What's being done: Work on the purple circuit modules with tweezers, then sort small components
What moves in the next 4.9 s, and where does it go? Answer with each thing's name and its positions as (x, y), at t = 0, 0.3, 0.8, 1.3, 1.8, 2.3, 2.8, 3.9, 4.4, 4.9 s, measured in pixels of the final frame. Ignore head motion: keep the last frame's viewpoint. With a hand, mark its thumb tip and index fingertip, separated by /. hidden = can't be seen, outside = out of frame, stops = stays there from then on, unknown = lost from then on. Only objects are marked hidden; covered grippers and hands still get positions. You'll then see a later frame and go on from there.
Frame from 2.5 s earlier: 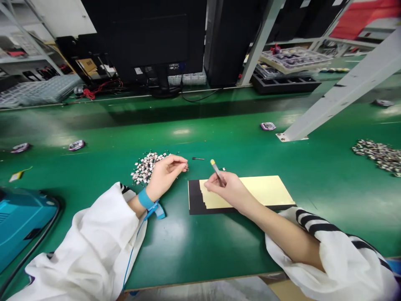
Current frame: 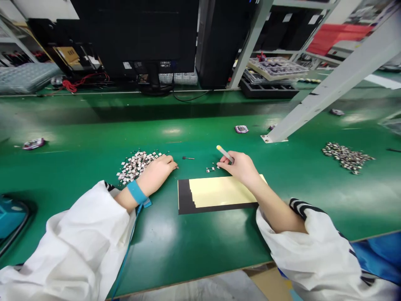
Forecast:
metal tweezers with yellow end: (226, 155) (195, 199) (190, 201) (186, 203) (199, 173) (210, 174) (211, 174) (228, 156) (224, 158) (189, 200)
small white square component: hidden hidden (192, 179) (193, 179) (193, 179) (193, 180) (193, 182) (221, 166) stops
left hand: (177, 169)/(176, 168) (180, 171)/(179, 170) (192, 183)/(197, 181) (195, 180)/(196, 183) (193, 176)/(192, 178) (192, 184)/(194, 183) (193, 183)/(194, 178) (164, 153)/(168, 152) (170, 153)/(176, 155) (192, 179)/(198, 177)
right hand: (217, 164)/(220, 166) (191, 203)/(190, 195) (189, 207)/(195, 193) (185, 205)/(191, 185) (196, 184)/(198, 186) (195, 185)/(197, 186) (195, 183)/(196, 185) (222, 162)/(224, 165) (214, 166)/(216, 166) (199, 199)/(193, 194)

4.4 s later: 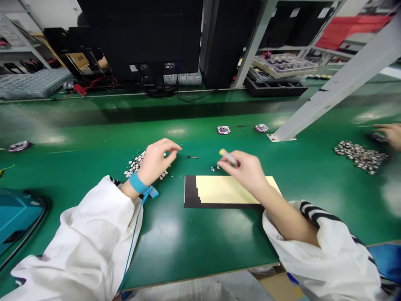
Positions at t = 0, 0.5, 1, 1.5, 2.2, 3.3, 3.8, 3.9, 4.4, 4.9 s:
metal tweezers with yellow end: (230, 158) (195, 200) (221, 168) (221, 171) (220, 166) (200, 191) (193, 200) (196, 199) (211, 172) (210, 173)
small white square component: hidden hidden hidden hidden hidden hidden (189, 175) (190, 178) (197, 181) (195, 180)
left hand: (175, 154)/(181, 155) (198, 178)/(204, 177) (200, 180)/(200, 169) (201, 181)/(203, 170) (200, 184)/(204, 172) (165, 154)/(169, 156) (189, 177)/(194, 174) (188, 179)/(194, 177) (195, 182)/(199, 177) (194, 183)/(195, 173)
right hand: (219, 166)/(221, 166) (204, 199)/(198, 194) (203, 177)/(204, 180) (203, 181)/(204, 183) (202, 180)/(209, 184) (198, 197)/(196, 187) (200, 203)/(195, 194) (199, 199)/(197, 195) (199, 180)/(200, 183) (196, 182)/(198, 185)

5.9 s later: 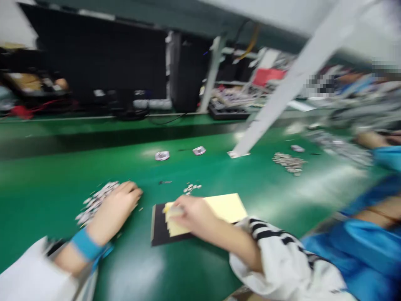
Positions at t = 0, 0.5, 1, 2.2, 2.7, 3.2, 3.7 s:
metal tweezers with yellow end: (175, 212) (172, 211) (169, 210) (188, 191) (191, 188) (204, 174) (207, 171)
small white square component: hidden hidden hidden (174, 201) (175, 204) (195, 186) (199, 185)
right hand: (171, 216)/(178, 207) (173, 228)/(174, 224) (169, 219)/(173, 217) (174, 203)/(178, 205) (176, 207)/(187, 204) (200, 186)/(198, 184) (201, 183)/(202, 183)

